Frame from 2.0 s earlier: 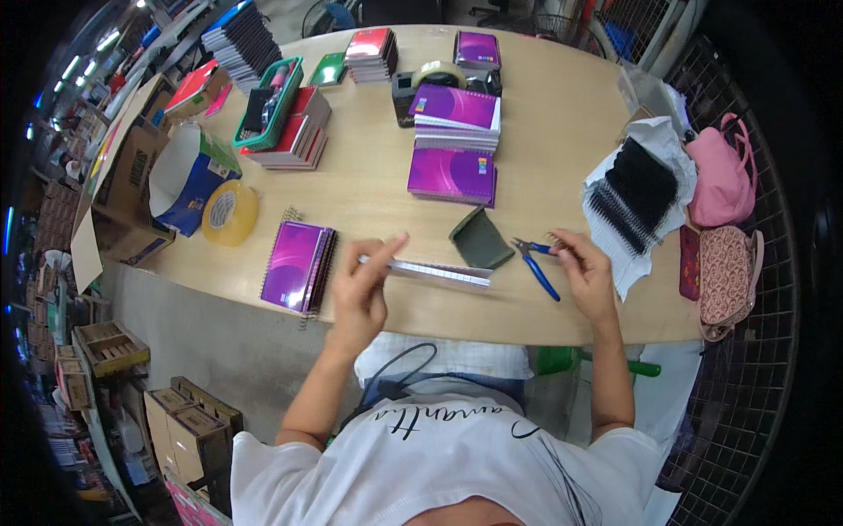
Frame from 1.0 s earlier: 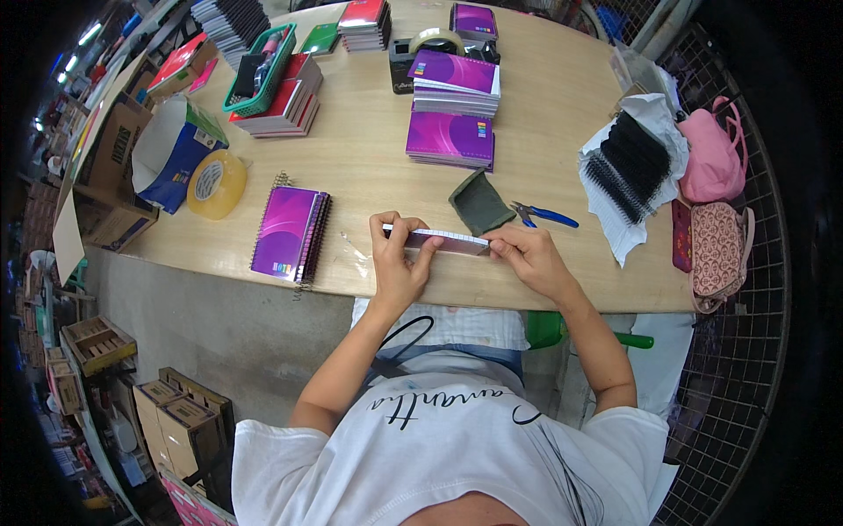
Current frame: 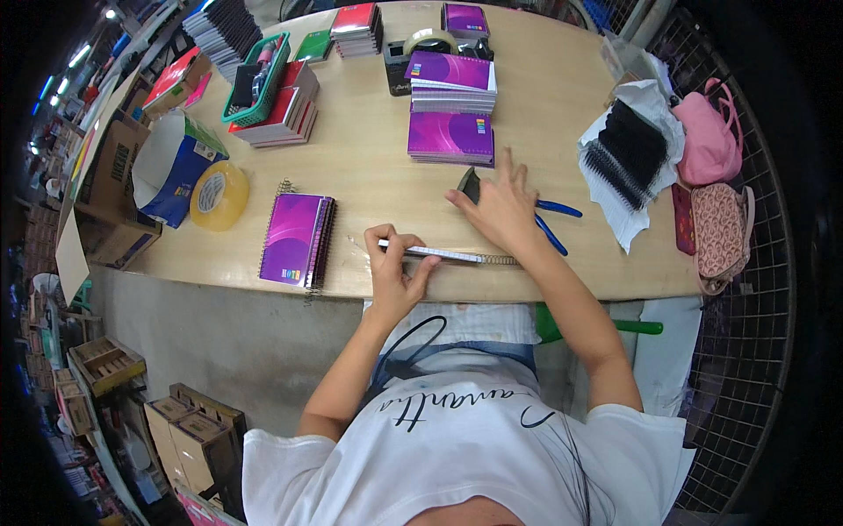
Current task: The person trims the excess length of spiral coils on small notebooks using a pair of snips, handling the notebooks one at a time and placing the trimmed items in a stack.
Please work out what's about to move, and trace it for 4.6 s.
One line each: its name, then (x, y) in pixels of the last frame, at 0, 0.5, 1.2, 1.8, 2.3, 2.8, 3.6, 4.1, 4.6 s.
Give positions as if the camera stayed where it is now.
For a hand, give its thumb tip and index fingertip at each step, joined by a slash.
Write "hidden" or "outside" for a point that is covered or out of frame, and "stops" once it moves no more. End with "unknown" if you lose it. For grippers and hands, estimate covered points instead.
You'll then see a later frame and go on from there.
small purple notebook: (432, 252) (442, 247) (463, 250) (462, 249) (468, 243) (472, 256) (485, 248) (480, 251) (476, 243)
dark green rubber pad: (472, 188) (499, 242) (498, 240) (485, 238) (490, 208) (476, 233) (479, 220) (469, 219) (463, 206)
black spiral coil: (495, 259) (509, 263) (521, 265) (515, 269) (513, 252) (503, 267) (502, 247) (500, 254) (486, 233)
left hand: (438, 259)/(418, 245) (458, 254)/(427, 233) (474, 256)/(441, 226) (430, 232)/(428, 224) (433, 235)/(429, 224) (436, 244)/(433, 228) (447, 239)/(434, 209) (445, 236)/(428, 205) (440, 235)/(419, 195)
right hand: (452, 202)/(481, 184) (506, 247)/(493, 230) (510, 245)/(486, 240) (503, 235)/(480, 235) (503, 208)/(484, 197) (490, 234)/(471, 219) (483, 223)/(468, 225) (481, 212)/(462, 210) (489, 215)/(476, 189)

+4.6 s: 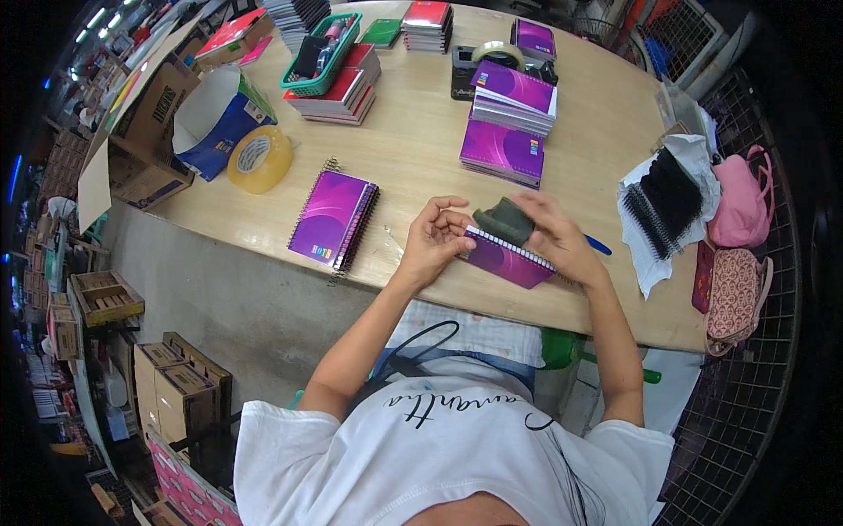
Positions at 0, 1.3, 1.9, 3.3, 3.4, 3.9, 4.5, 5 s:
small purple notebook: (507, 259) (510, 287) (501, 284) (472, 290) (427, 277) (329, 238) (353, 213) (353, 213)
small purple notebook: (503, 149) (503, 149) (503, 149) (503, 149) (503, 149) (503, 149) (502, 163) (552, 145)
blue-handled snips: (595, 245) (509, 226) (541, 227) (523, 252) (557, 239) (587, 236) stops
black spiral coil: (519, 251) (508, 252) (517, 264) (499, 276) (456, 259) (359, 232) hidden hidden
left hand: (475, 244)/(462, 201) (482, 249)/(472, 207) (479, 251)/(465, 198) (471, 250)/(471, 217) (419, 227)/(420, 211) (375, 184)/(375, 178) (526, 170)/(543, 176) (534, 125)/(560, 114)
right hand: (527, 236)/(518, 207) (496, 249)/(504, 211) (516, 250)/(526, 207) (514, 279)/(515, 238) (537, 264)/(545, 223) (510, 269)/(527, 222) (639, 218)/(646, 206) (637, 216)/(642, 212)

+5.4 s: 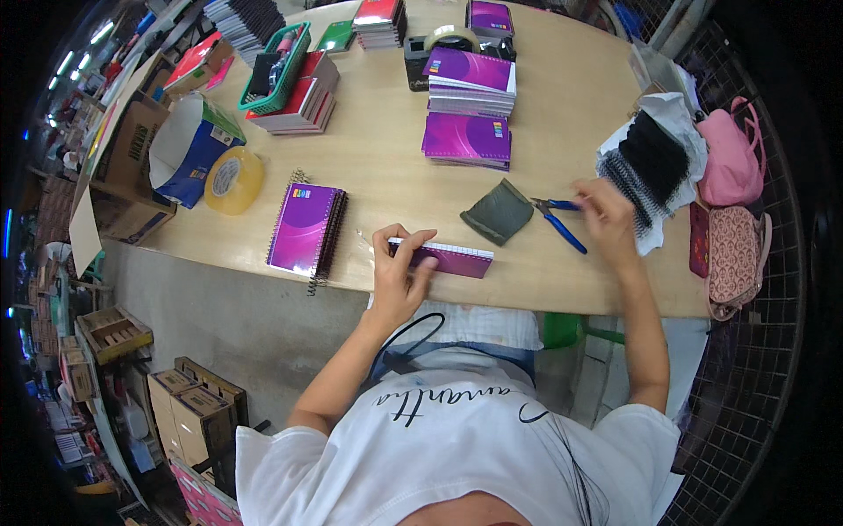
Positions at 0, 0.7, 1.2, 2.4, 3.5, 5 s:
small purple notebook: (445, 259) (445, 250) (445, 248) (463, 250) (473, 263) (480, 268)
dark green rubber pad: (498, 213) (498, 213) (498, 213) (500, 245) (486, 217) (497, 235)
black spiral coil: (585, 204) (519, 251) (513, 250) (516, 275) (494, 270) (497, 270)
left hand: (425, 258)/(428, 238) (448, 252)/(431, 239) (448, 251)/(430, 238) (471, 258)/(436, 226) (438, 232)/(421, 199) (443, 239)/(427, 200)
right hand: (584, 200)/(578, 189) (510, 254)/(503, 246) (507, 259)/(501, 242) (507, 250)/(493, 235) (494, 211)/(488, 215) (499, 231)/(487, 238)

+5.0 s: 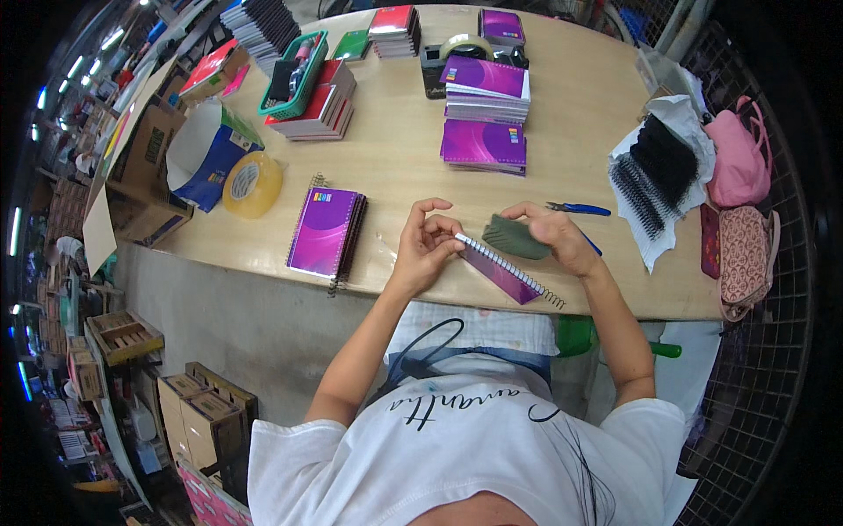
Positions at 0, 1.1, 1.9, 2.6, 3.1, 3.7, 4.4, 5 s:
small purple notebook: (499, 271) (496, 275) (492, 268) (498, 274) (496, 275) (476, 275) (453, 274) (312, 228)
dark green rubber pad: (516, 237) (501, 252) (496, 220) stops
blue-handled snips: (576, 216) (576, 216) (573, 219) (576, 220) (576, 220) (542, 225) (482, 237) (585, 229)
black spiral coil: (516, 272) (509, 288) (514, 254) (519, 255) (502, 247) (504, 258) (489, 251) (297, 215)
left hand: (463, 242)/(447, 204) (472, 246)/(457, 200) (469, 241)/(446, 193) (486, 248)/(460, 197) (485, 246)/(459, 193) (464, 238)/(435, 188) (456, 235)/(427, 188) (288, 251)/(279, 241)
right hand: (518, 232)/(506, 241) (510, 249)/(500, 236) (580, 237)/(590, 199) (495, 256)/(513, 250) (494, 254)/(502, 231) (540, 232)/(545, 200) (499, 252)/(498, 224) (583, 238)/(598, 216)

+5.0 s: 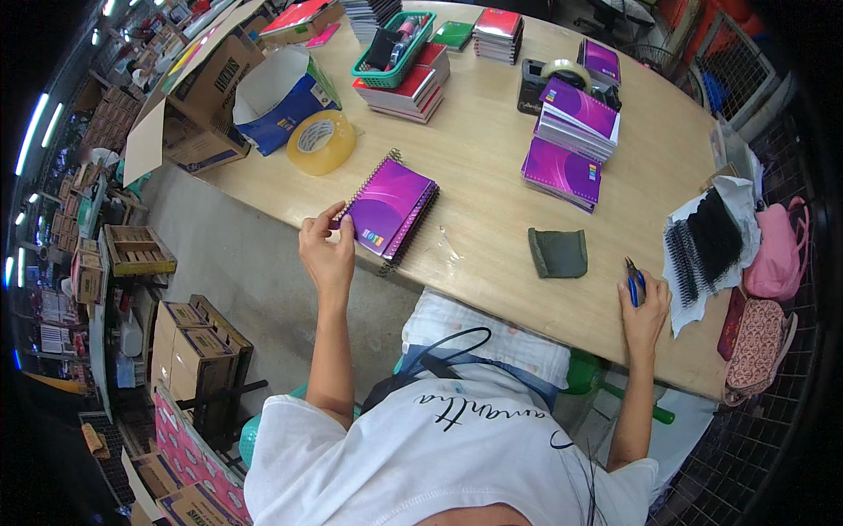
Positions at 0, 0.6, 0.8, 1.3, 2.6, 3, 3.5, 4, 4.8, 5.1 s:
small purple notebook: (562, 171) (562, 171) (567, 185) (537, 236) (520, 258) (522, 259) (529, 262) (547, 266) (557, 271) (555, 268)
dark green rubber pad: (558, 252) (558, 252) (558, 252) (558, 252) (558, 252) (558, 252) (605, 268) (583, 276) (570, 259) (581, 254)
blue-handled snips: (635, 281) (666, 294) stops
black spiral coil: hidden hidden hidden (682, 243) (578, 276) (569, 270) (587, 293) (587, 312) (580, 293) (578, 284)
left hand: (346, 219)/(339, 206) (583, 186)/(607, 191) (582, 193)/(595, 203) (485, 227)/(540, 197) (519, 257)/(506, 243) (521, 258)/(506, 245) (542, 279)/(515, 242) (545, 275)/(525, 239) (549, 274)/(533, 238) (531, 251)/(520, 217)
right hand: (625, 288)/(644, 271) (605, 275)/(616, 251) (674, 264)/(684, 256) (681, 263)/(683, 243) (568, 278)/(565, 267) (558, 276)/(565, 262) (591, 269)/(576, 248) (585, 277)/(572, 267) (576, 256)/(566, 253) (581, 242)/(564, 240)

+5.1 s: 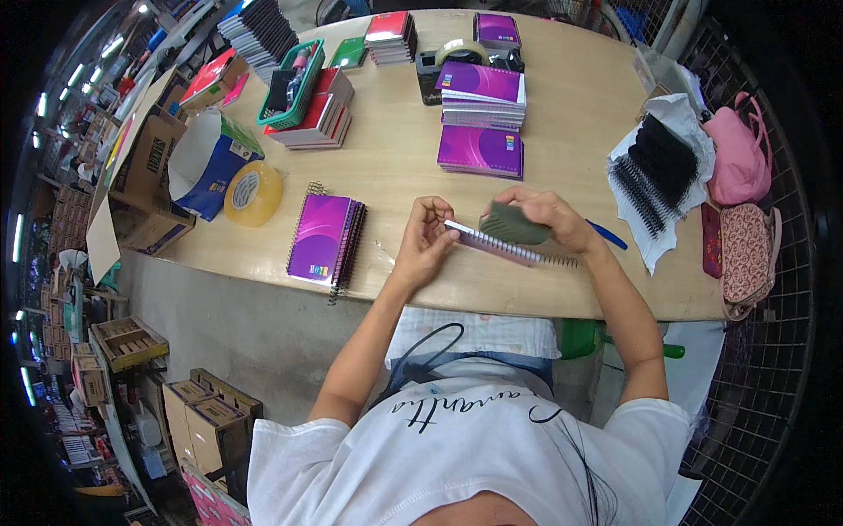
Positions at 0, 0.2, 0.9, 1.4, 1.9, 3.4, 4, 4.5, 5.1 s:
small purple notebook: (494, 245) (497, 245) (483, 256) (488, 267) (479, 273) (320, 236) stops
small purple notebook: (479, 147) (479, 147) (479, 147) (479, 147) (479, 147) (479, 147) (485, 154) (473, 233) (482, 244)
blue-handled snips: (605, 234) (605, 234) (605, 234) (543, 229) (536, 209) (584, 224) stops
black spiral coil: (526, 252) (519, 251) (500, 243) (503, 251) (501, 254) hidden hidden hidden hidden
black spiral coil: hidden hidden hidden hidden hidden hidden hidden (637, 182) (556, 235)
left hand: (468, 235)/(447, 206) (464, 234)/(446, 202) (457, 233)/(431, 180) (462, 239)/(438, 186) (463, 240)/(429, 189) (452, 173)/(469, 158) (514, 154)/(528, 149) (431, 218)/(436, 203) (460, 237)/(457, 229)
right hand: (511, 211)/(497, 214) (502, 211)/(491, 215) (565, 227)/(575, 192) (544, 238)/(543, 203) (522, 229)/(509, 208) (584, 220)/(592, 200) (631, 200)/(635, 194) (646, 187)/(647, 172) (545, 239)/(539, 228)

